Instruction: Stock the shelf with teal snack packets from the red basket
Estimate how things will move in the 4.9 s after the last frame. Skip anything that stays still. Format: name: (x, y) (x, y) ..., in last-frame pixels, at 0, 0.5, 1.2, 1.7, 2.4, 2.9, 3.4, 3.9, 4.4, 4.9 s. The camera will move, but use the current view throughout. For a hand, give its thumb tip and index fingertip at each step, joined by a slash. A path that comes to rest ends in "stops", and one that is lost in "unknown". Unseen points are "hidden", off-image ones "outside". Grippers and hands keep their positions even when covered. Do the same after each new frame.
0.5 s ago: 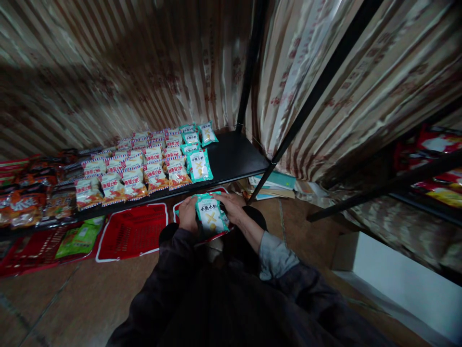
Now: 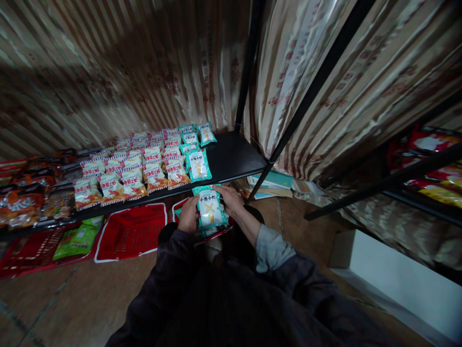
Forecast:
teal snack packet: (210, 209) (209, 202) (201, 193) (205, 192) (207, 189) (201, 192) (201, 194) (201, 193) (207, 204) (213, 198)
right hand: (213, 187)/(213, 190) (216, 181)/(213, 187) (210, 201)/(214, 200) (214, 202)/(218, 197) (217, 200)/(215, 193) (214, 208)/(202, 202) (212, 212)/(203, 212) (210, 215)/(202, 213) (218, 179)/(215, 177) (220, 177)/(220, 180)

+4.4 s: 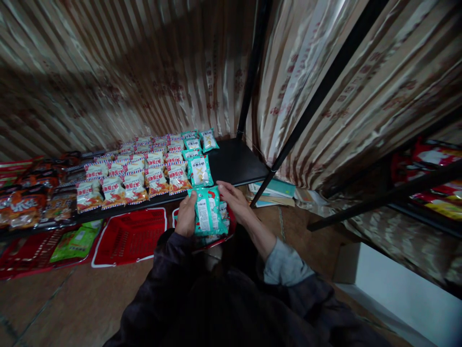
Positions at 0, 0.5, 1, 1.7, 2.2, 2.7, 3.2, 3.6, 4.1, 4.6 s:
teal snack packet: (208, 211) (214, 206) (214, 205) (214, 204) (208, 199) (203, 195) (202, 195) (206, 191) (209, 196) (207, 207)
left hand: (197, 191)/(202, 193) (207, 205)/(207, 199) (211, 221)/(208, 203) (210, 221)/(204, 202) (207, 216)/(201, 200) (205, 212)/(196, 197) (204, 210)/(194, 194) (218, 219)/(211, 196) (200, 205)/(196, 195) (195, 190)/(195, 195)
right hand: (220, 187)/(216, 184) (221, 185)/(221, 187) (222, 184)/(224, 185) (223, 181)/(223, 181) (220, 186)/(223, 179) (217, 198)/(211, 194) (211, 204)/(209, 191) (212, 204)/(208, 192) (216, 204)/(213, 193) (217, 211)/(210, 202)

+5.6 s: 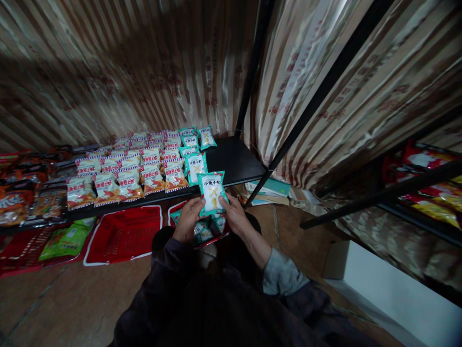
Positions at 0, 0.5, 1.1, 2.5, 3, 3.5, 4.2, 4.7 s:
teal snack packet: (212, 193) (210, 194) (215, 193) (230, 180) (230, 178) (227, 153) (217, 145) (212, 144)
left hand: (206, 201)/(205, 200) (208, 204)/(203, 201) (212, 200)/(206, 200) (226, 188)/(224, 186) (225, 186)/(222, 184) (228, 168)/(220, 158) (223, 159)/(215, 150) (219, 157)/(215, 149)
right hand: (220, 197)/(216, 194) (219, 198)/(214, 193) (221, 207)/(220, 192) (239, 185)/(234, 181) (238, 182)/(235, 179) (235, 157)/(233, 155) (223, 148)/(222, 146) (218, 147)/(216, 147)

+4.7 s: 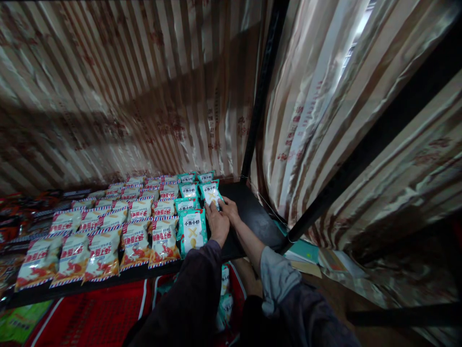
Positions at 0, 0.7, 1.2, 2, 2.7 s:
right hand: (219, 200)/(217, 197) (219, 202)/(217, 196) (219, 202)/(218, 198) (218, 189)/(219, 187) (216, 189)/(216, 188)

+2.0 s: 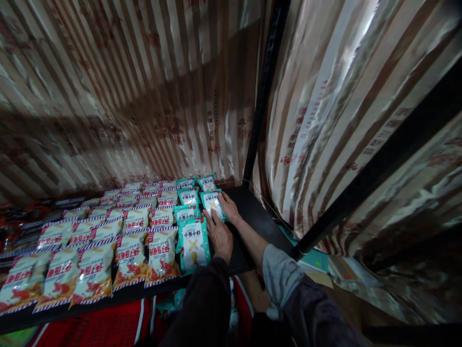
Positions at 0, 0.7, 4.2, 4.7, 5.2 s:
teal snack packet: (213, 205) (212, 205) (209, 214) stops
teal snack packet: hidden hidden outside outside (202, 337)
left hand: (220, 224)/(214, 211) (217, 223)/(211, 211) outside/(196, 346) (177, 340)/(182, 336) outside/(176, 339)

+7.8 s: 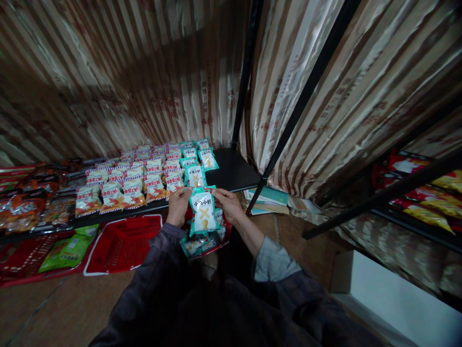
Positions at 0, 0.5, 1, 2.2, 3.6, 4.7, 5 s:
teal snack packet: (203, 210) (206, 200) (197, 200) (204, 202) (197, 208) (199, 213) (200, 212)
left hand: (194, 188)/(193, 190) (202, 205)/(201, 200) (196, 206)/(193, 201) (189, 195)/(187, 189) (191, 193)/(186, 192) (187, 194)/(183, 196) (187, 193)/(183, 195)
right hand: (212, 191)/(211, 192) (216, 183)/(216, 185) (210, 196)/(206, 195) (208, 219)/(209, 214) (214, 210)/(208, 212) (212, 221)/(211, 220) (213, 221)/(212, 219)

